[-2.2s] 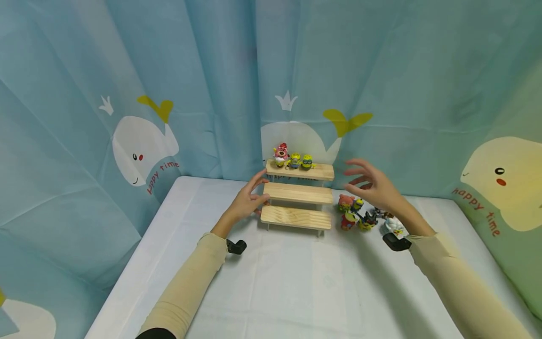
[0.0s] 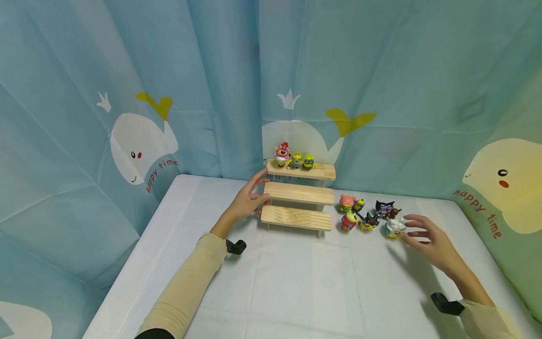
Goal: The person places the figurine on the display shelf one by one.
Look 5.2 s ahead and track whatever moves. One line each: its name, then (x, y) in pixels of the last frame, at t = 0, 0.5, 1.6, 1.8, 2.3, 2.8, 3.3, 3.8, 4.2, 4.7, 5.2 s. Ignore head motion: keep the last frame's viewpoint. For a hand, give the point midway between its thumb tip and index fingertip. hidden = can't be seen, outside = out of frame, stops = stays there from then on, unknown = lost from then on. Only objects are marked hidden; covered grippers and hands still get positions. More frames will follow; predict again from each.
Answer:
yellow figurine with white hat: (394, 228) (394, 228) (394, 228) (394, 229) (398, 231) (402, 224) (404, 219) (403, 218) (399, 211) (391, 198) (377, 180)
right hand: (413, 226) (407, 228) (406, 228) (406, 228) (409, 228) (412, 222) (416, 218) (415, 218) (410, 210) (400, 196) (386, 177)

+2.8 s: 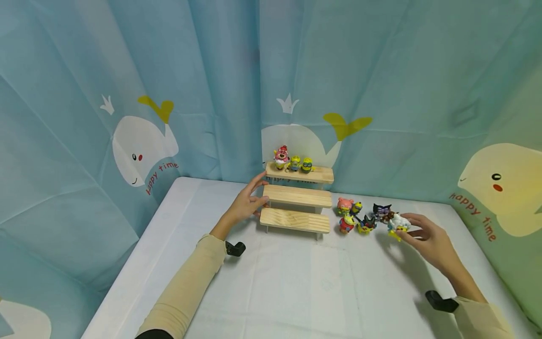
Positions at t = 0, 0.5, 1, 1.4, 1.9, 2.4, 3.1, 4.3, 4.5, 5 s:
yellow figurine with white hat: (398, 225) (400, 220) (398, 219) (395, 212) (386, 199) (372, 181) (352, 170) (324, 164) stops
right hand: (409, 225) (413, 220) (411, 220) (406, 213) (396, 198) (382, 180) (362, 168) (335, 161) stops

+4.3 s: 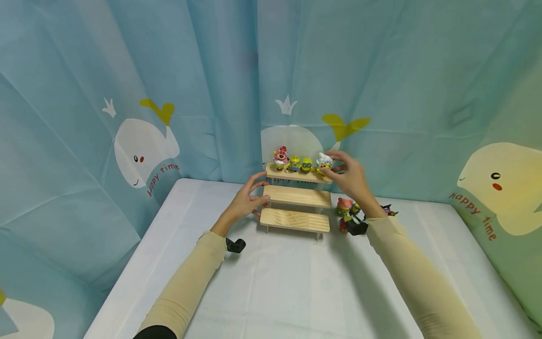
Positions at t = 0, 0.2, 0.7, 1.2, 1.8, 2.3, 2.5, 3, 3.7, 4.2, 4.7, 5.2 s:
right hand: (334, 162) (333, 161) (331, 161) (332, 161) (336, 162) (348, 171) (354, 176) (371, 189) (383, 220) (379, 223) stops

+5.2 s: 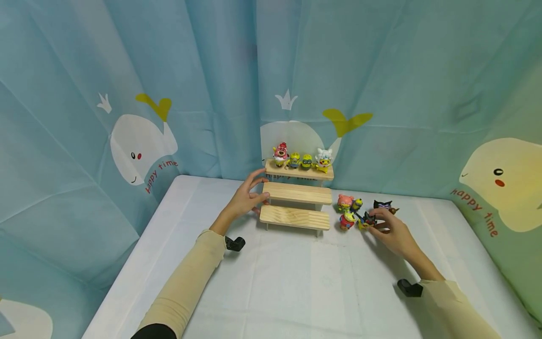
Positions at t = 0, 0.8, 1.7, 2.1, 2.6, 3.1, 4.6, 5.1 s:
yellow figurine with black hat: (366, 220) (369, 221) (378, 216) (365, 206) (336, 196) (308, 187) (278, 184) (279, 184)
right hand: (379, 222) (382, 220) (392, 216) (381, 207) (351, 195) (319, 186) (289, 183) (288, 183)

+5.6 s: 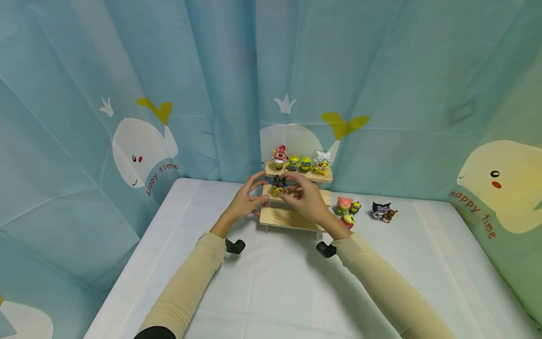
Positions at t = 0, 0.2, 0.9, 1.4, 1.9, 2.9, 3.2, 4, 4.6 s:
green alien figurine in red outfit: (347, 221) (347, 221) (347, 221) (347, 221) (347, 221) (346, 220) (346, 221) (350, 221) (363, 221)
right hand: (291, 185) (298, 186) (333, 196) (359, 205) (363, 213) (355, 222) (356, 222) (359, 222) (373, 220)

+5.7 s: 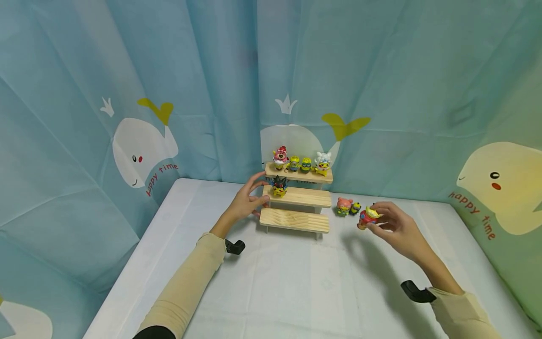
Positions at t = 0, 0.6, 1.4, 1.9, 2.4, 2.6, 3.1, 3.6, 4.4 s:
green alien figurine in red outfit: (368, 218) (347, 199) (312, 184) (300, 187) (295, 187) stops
right hand: (379, 218) (358, 199) (321, 183) (309, 185) (304, 184) (304, 184) (304, 184) (306, 184) (327, 192)

